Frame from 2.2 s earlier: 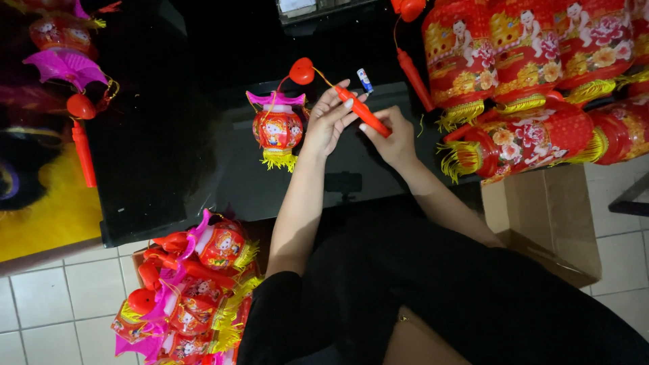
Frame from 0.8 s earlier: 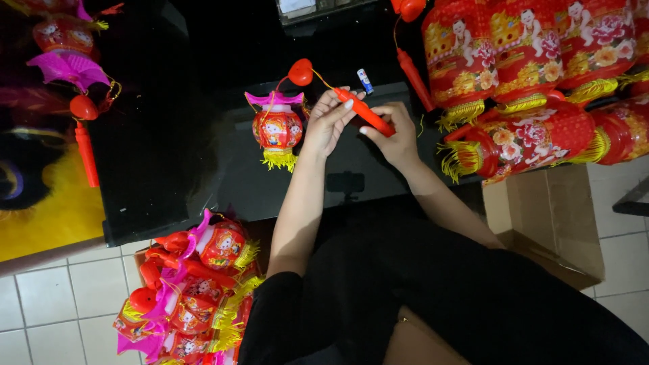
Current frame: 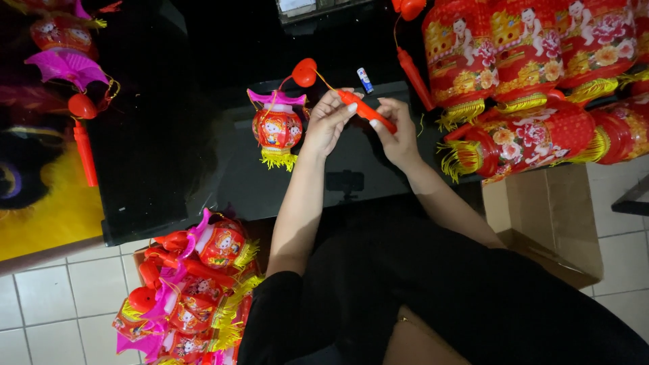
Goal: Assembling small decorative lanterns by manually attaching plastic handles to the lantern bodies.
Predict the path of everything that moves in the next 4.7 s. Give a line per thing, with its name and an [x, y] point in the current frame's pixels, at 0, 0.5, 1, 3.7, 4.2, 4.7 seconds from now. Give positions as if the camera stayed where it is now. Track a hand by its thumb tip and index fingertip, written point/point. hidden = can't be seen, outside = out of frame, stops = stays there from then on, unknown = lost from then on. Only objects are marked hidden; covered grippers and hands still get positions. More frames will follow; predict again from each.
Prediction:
small red lantern with pink roof: [277, 127] [279, 110] [325, 180] hidden hidden hidden
small red lantern with pink roof: [62, 39] hidden hidden hidden hidden [277, 110]
red plastic handle tube: [85, 156] [85, 156] [85, 156] [85, 156] [145, 177] [204, 199]
left hand: [356, 107]/[353, 90] [364, 122]/[358, 104] [317, 241]/[245, 189] unknown
right hand: [372, 119]/[382, 100] [383, 113]/[376, 101] [390, 165]/[360, 114] [286, 109]/[281, 95] [276, 110]/[272, 97] [307, 179]/[324, 87]

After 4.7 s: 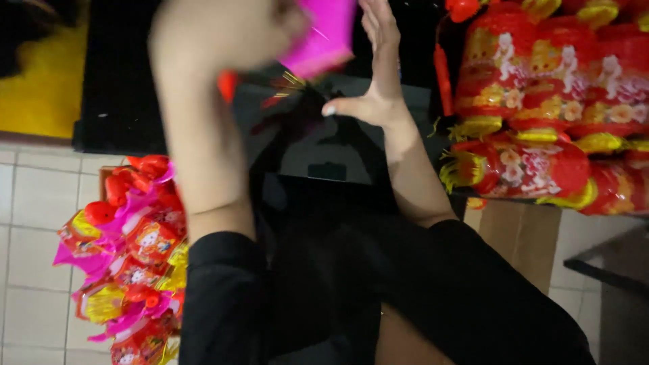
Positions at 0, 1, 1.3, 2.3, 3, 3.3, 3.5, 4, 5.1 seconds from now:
small red lantern with pink roof: [312, 43] [381, 64] [328, 73] [391, 91] [410, 86] [404, 84] [419, 80] [421, 114] [411, 126]
red plastic handle tube: [227, 83] [379, 140] [398, 115] [510, 59] [480, 78] [484, 78] [498, 76] [580, 72] hidden
left hand: [368, 44]/[326, 53] [375, 89]/[398, 95] [394, 83]/[407, 82] [392, 126]/[363, 65] [390, 89]/[401, 95] [387, 101]/[380, 100] [379, 131]/[369, 137] [385, 107]/[387, 69] [358, 105]/[395, 92]
right hand: [326, 116]/[381, 16] [404, 98]/[431, 65] [381, 127]/[404, 96] [492, 75]/[516, 37] [470, 84]/[467, 60] [488, 75]/[490, 53] [509, 72]/[531, 44] [551, 110]/[558, 101] [532, 57]/[485, 60]

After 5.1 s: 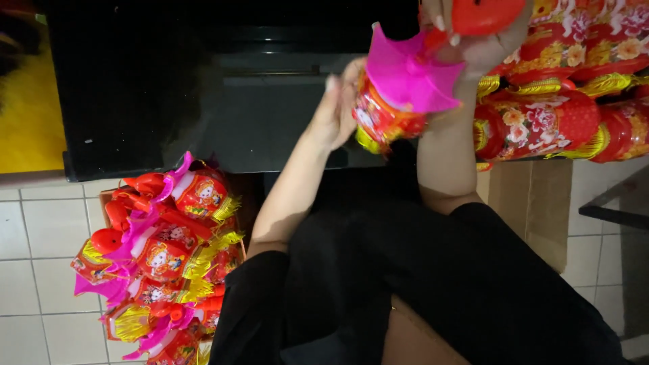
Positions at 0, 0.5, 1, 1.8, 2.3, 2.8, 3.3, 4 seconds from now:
small red lantern with pink roof: [396, 99] [360, 58] [367, 50] [383, 26] [384, 29] [380, 29] [382, 29] [323, 60]
red plastic handle tube: hidden [427, 24] [417, 17] [456, 17] [451, 24] [465, 23] [477, 26] [421, 38]
left hand: [336, 86]/[374, 64] [371, 97]/[370, 81] [382, 101]/[359, 99] [360, 90]/[364, 69] [365, 92]/[377, 73] [361, 84]/[321, 27] [367, 75]/[383, 76] [318, 72]/[318, 49]
right hand: [519, 0]/[466, 12] outside [389, 16]/[395, 9] [440, 1]/outside [439, 3]/outside [431, 4]/outside [428, 11]/[445, 12] [398, 45]/[403, 25]

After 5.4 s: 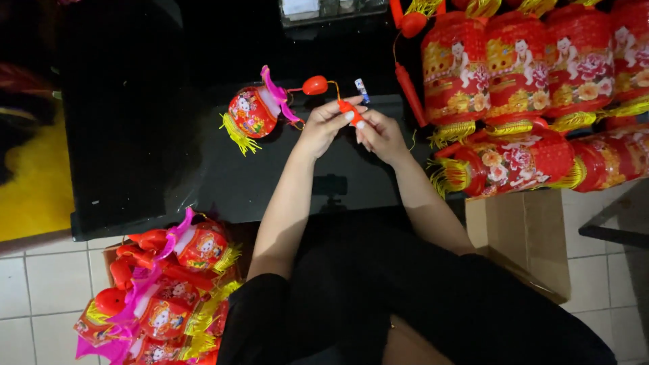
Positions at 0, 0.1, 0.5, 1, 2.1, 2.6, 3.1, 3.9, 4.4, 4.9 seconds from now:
small red lantern with pink roof: [255, 111] [254, 111] [257, 110] [259, 110] [243, 115] [243, 114] [242, 113] [243, 115] [236, 114] [227, 115]
red plastic handle tube: [357, 119] [358, 119] [356, 117] [357, 119] [354, 122] [359, 124] [363, 117] [356, 112] [367, 109] [326, 106]
left hand: [354, 117]/[361, 99] [355, 118]/[361, 102] [354, 117]/[358, 102] [355, 120]/[359, 103] [329, 108]/[335, 94] [334, 108]/[338, 94] [334, 100]/[340, 87] [332, 96]/[337, 84] [309, 83]/[316, 76] [327, 89]/[321, 90]
right hand: [360, 122]/[354, 127] [361, 123]/[355, 127] [359, 122]/[356, 129] [359, 125]/[357, 132] [366, 128]/[364, 137] [365, 128]/[366, 132] [370, 121]/[368, 119] [365, 124]/[367, 116] [371, 121]/[378, 109] [355, 107]/[358, 100]

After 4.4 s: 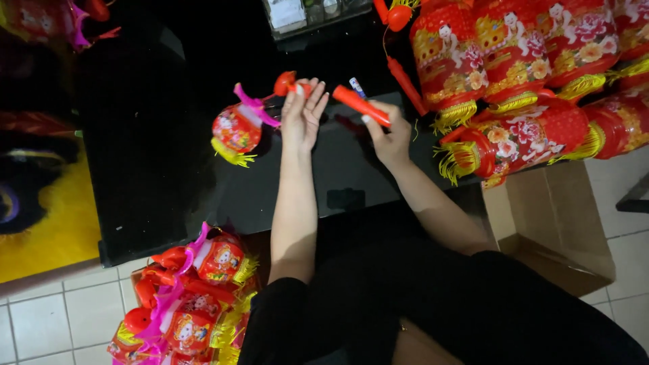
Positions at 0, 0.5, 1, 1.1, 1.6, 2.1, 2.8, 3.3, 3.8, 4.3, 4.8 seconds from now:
small red lantern with pink roof: [237, 129] [229, 131] [236, 128] [235, 126] [238, 124] [238, 124] [232, 127] [224, 133] [218, 140] [220, 141] [226, 135]
red plastic handle tube: [361, 105] [322, 109] [332, 115] [333, 115] [334, 114] [336, 117] [319, 95] [331, 93] [320, 97] [329, 98] [338, 98]
blue and white battery: [357, 87] [357, 87] [356, 93] [355, 75] [354, 79] [364, 73] hidden hidden hidden hidden hidden
left hand: [302, 89]/[309, 82] [320, 92]/[315, 95] [338, 97]/[332, 101] [341, 100]/[333, 102] [342, 104]/[331, 106] [344, 108]/[332, 109] [324, 87]/[314, 98] [285, 83]/[294, 82] [291, 87]/[294, 81] [303, 87]/[302, 79] [312, 91]/[308, 86]
right hand: [367, 116]/[372, 103] [349, 105]/[351, 97] [357, 80]/[353, 75] [363, 71]/[361, 66] [364, 73]/[367, 61] [371, 66]/[374, 60] [324, 118]/[324, 80] [333, 101]/[327, 85] [329, 106]/[325, 91] [334, 102]/[329, 89] [342, 102]/[334, 90]

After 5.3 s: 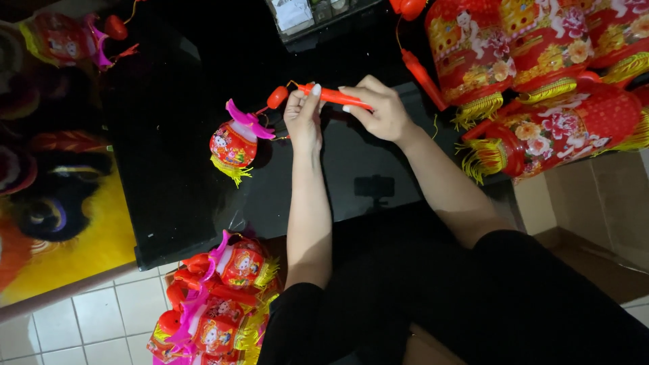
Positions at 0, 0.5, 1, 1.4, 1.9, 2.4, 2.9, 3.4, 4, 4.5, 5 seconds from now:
small red lantern with pink roof: [234, 144] [237, 140] [243, 134] [244, 133] [247, 128] [247, 128] [248, 127] [250, 127] [315, 102] [319, 101] [316, 118]
red plastic handle tube: [342, 98] [334, 96] [341, 99] [345, 102] [346, 98] [348, 108] [351, 116] [347, 118] [372, 108] [375, 97] [366, 116]
left hand: [317, 89]/[313, 91] [315, 90]/[307, 73] [324, 92]/[315, 74] [325, 92]/[317, 78] [328, 94]/[320, 77] [329, 98]/[321, 81] [326, 102]/[320, 84] [327, 107]/[320, 87] [319, 139]/[290, 99] [340, 125]/[302, 84] [303, 125]/[312, 114]
right hand: [347, 103]/[339, 91] [347, 95]/[337, 88] [345, 100]/[345, 96] [344, 102]/[344, 101] [344, 105]/[347, 95] [344, 107]/[338, 103] [344, 106]/[339, 107] [341, 113]/[332, 114] [377, 99]/[361, 124] [379, 84]/[357, 96] [363, 96]/[345, 101]

